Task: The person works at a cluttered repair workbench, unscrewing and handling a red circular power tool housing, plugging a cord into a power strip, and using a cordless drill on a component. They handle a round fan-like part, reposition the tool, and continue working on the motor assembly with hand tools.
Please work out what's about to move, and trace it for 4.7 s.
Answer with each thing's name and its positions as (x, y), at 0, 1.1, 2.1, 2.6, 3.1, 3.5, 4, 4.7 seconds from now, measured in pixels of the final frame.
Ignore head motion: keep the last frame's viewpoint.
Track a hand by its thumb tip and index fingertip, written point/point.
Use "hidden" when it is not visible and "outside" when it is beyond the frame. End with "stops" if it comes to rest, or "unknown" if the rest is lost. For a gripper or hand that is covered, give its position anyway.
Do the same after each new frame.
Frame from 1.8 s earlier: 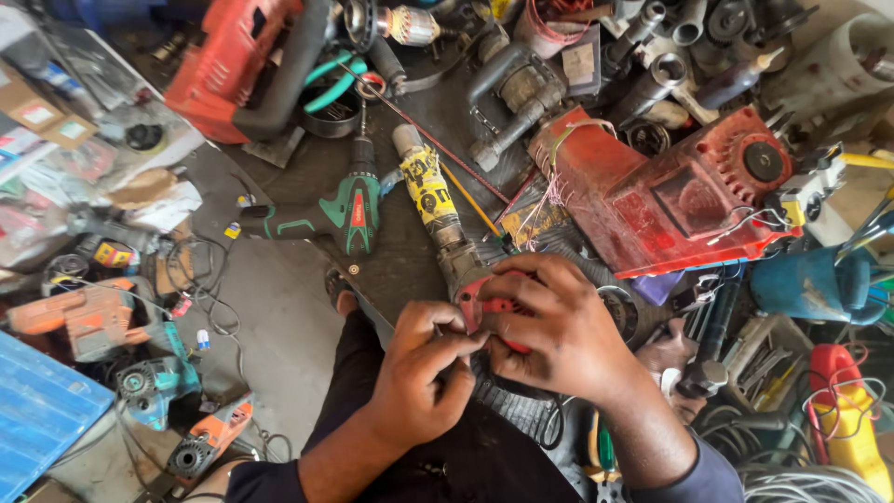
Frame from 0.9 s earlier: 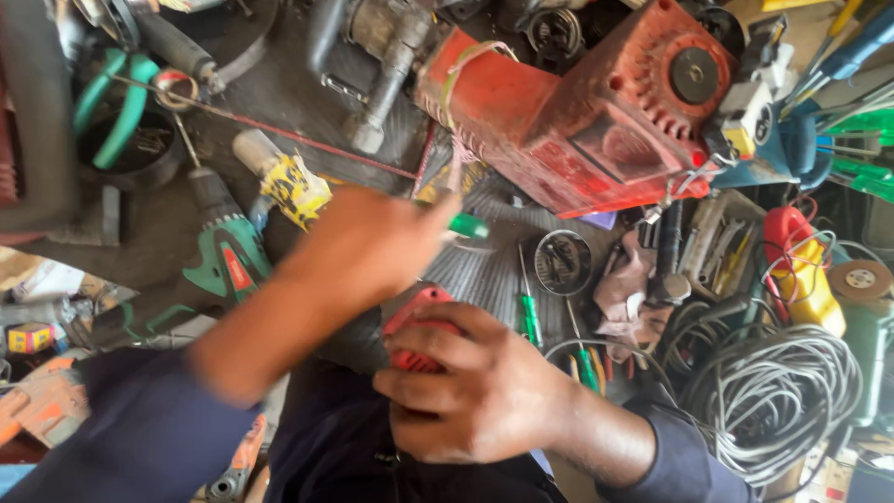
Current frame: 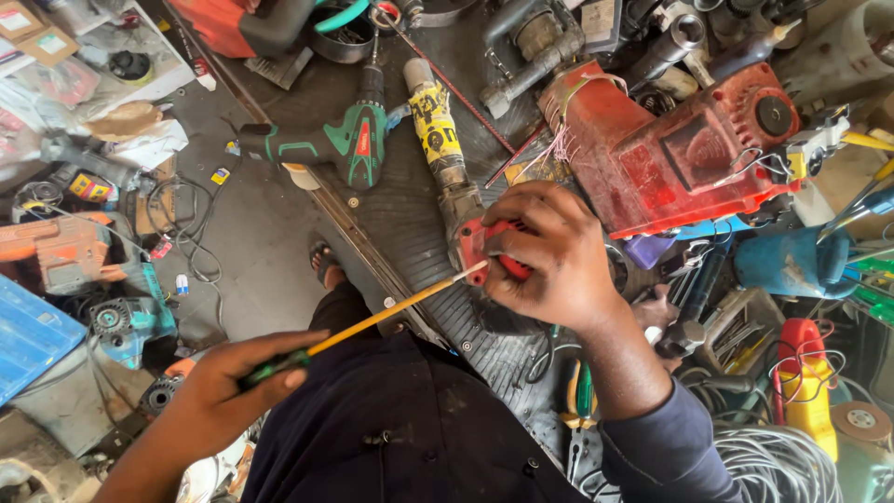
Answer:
long yellow screwdriver with green handle: (356, 328) (359, 306) (354, 318) (360, 318) (350, 329) (334, 338) (365, 311) (361, 312)
left hand: (302, 382)/(317, 341) (293, 320)/(322, 305) (318, 347)/(299, 323) (324, 356)/(294, 317) (322, 364)/(291, 307) (286, 370)/(267, 340) (289, 338)/(324, 348) (283, 329)/(313, 354)
right hand: (496, 265)/(496, 249) (504, 275)/(492, 254) (505, 277)/(496, 250) (470, 291)/(472, 247) (458, 289)/(452, 272) (448, 298)/(439, 275) (471, 280)/(478, 205) (490, 263)/(493, 211)

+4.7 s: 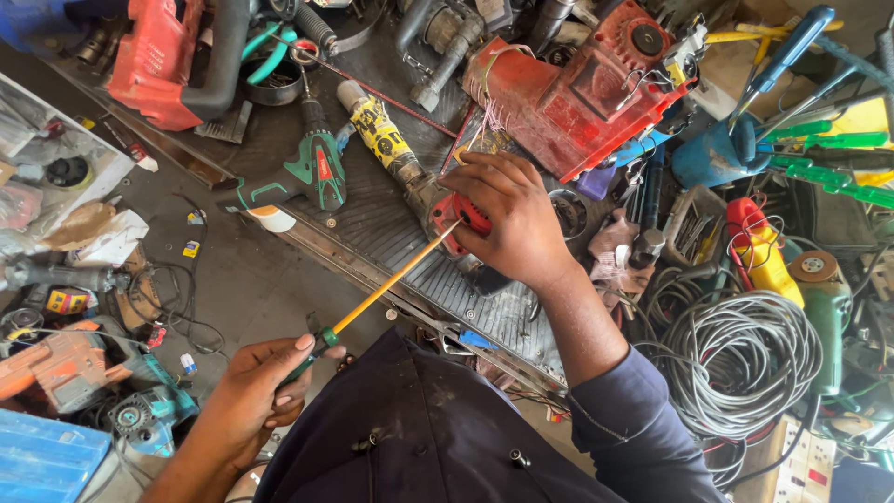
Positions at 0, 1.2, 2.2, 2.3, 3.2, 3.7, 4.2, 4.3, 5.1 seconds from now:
red rotary hammer drill: (450, 214) (452, 216) (404, 208) (407, 218) (427, 273) stops
long yellow screwdriver with green handle: (366, 303) (391, 169) hidden hidden hidden hidden hidden hidden hidden
coil of grey cable: (740, 363) (740, 363) (740, 363) (740, 363) (740, 369) (876, 405) (796, 420) (774, 410) (784, 407)
grey power cord: hidden (568, 289) (568, 289) (568, 289) (576, 298) (673, 334) (670, 369) (664, 366) (648, 375)
left hand: (304, 342)/(337, 357) (370, 241)/(366, 195) (466, 324)/(460, 270) (472, 313)/(460, 266) (720, 410)/(716, 395) outside outside/(808, 442) (736, 498)/(759, 427) (759, 474)/(787, 433)
right hand: (459, 228)/(447, 184) (474, 274)/(485, 258) (665, 434)/(672, 426) (724, 432)/(736, 425) (678, 446)/(703, 439) (796, 485)/(797, 457) (834, 499)/(824, 489) outside/(841, 502) outside/(820, 494)

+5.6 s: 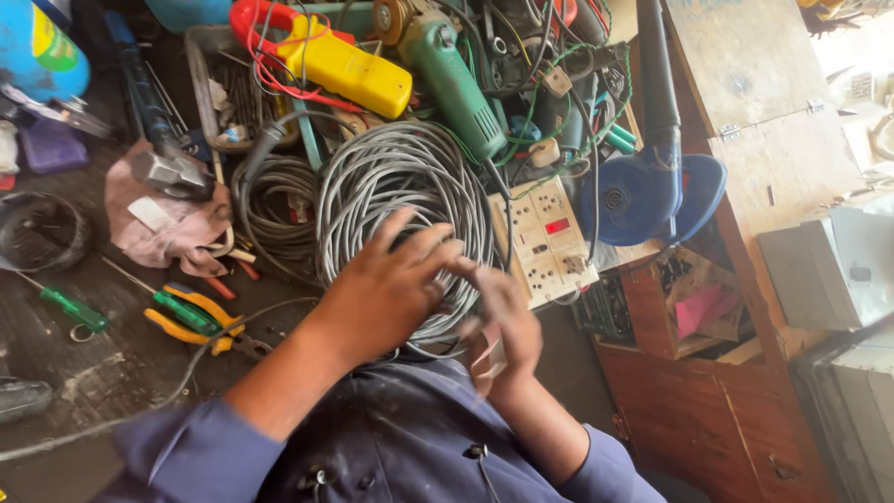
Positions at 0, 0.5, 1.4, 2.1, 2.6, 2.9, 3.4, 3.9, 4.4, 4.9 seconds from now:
coil of grey cable: (402, 224) (428, 247) (427, 256) stops
grey power cord: (244, 321) (520, 324) (486, 309) (387, 356) (384, 353) stops
left hand: (439, 302)/(438, 291) (510, 302)/(518, 214) (356, 398)/(370, 355) (336, 404)/(355, 369) (338, 400)/(359, 371) (335, 404)/(360, 371) (326, 399)/(354, 371) (323, 394)/(348, 364) (321, 395)/(341, 363) (322, 395)/(340, 362)
right hand: (463, 322)/(480, 270) (554, 228)/(554, 235) (546, 221)/(552, 220) (531, 222)/(529, 211) (533, 223)/(532, 213) (532, 225)/(532, 208) (538, 217)/(543, 213) (542, 214)/(545, 211) (536, 212)/(533, 206) (541, 210)/(540, 205)

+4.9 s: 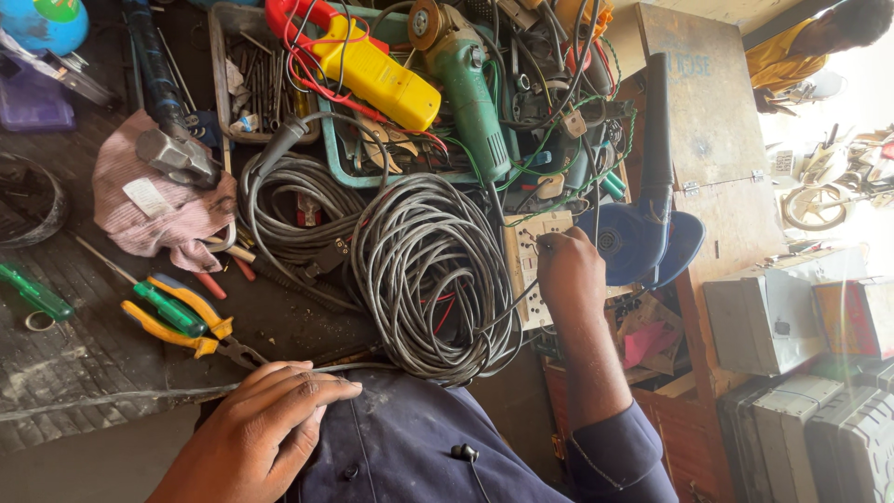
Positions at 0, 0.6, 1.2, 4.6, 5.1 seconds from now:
grey power cord: (366, 365) (320, 368) (303, 325) (317, 382) (322, 383)
left hand: (320, 416)/(345, 383) (152, 450)/(161, 439) outside (54, 398)/outside (266, 388)/(237, 383)
right hand: (541, 246)/(540, 241) (540, 245)/(538, 230) (514, 218)/(521, 212) (558, 289)/(569, 287) (550, 329)/(556, 323)

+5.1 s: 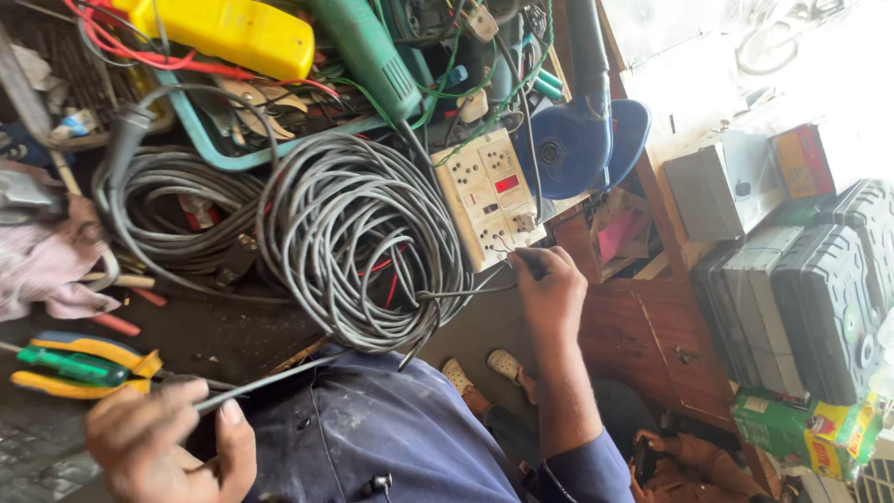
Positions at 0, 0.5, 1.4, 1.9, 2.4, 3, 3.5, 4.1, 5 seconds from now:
grey power cord: (300, 369) (296, 373) (300, 374) (301, 374) (299, 373) (217, 394) stops
left hand: (224, 405)/(183, 414) (236, 408)/(204, 403) (166, 477)/(144, 468) (171, 482)/(167, 476) (156, 497)/(151, 490) (147, 497)/(146, 483) outside outside outside
right hand: (515, 257)/(520, 249) (505, 250)/(507, 242) (494, 241)/(494, 236) (494, 234)/(492, 231) (514, 230)/(507, 218) (403, 393)/(413, 369) outside outside outside

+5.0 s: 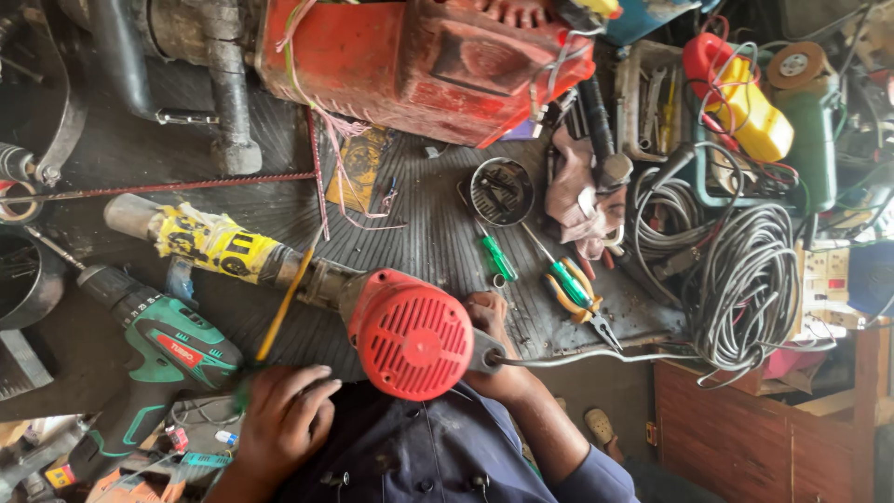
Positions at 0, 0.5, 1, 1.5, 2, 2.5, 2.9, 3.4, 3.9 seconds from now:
red rotary hammer drill: (391, 321) (377, 316) (360, 309) (340, 301) (378, 317) stops
grey power cord: (601, 354) (601, 354) (534, 337) (553, 329) (583, 341) (544, 349) stops
right hand: (442, 353)/(459, 312) (527, 408)/(526, 357) (830, 332)/(835, 323) (714, 296)/(726, 282) (760, 296)/(788, 290) (506, 209)/(518, 174) (501, 212)/(509, 180) (523, 257)/(537, 240) (489, 283)/(504, 255)

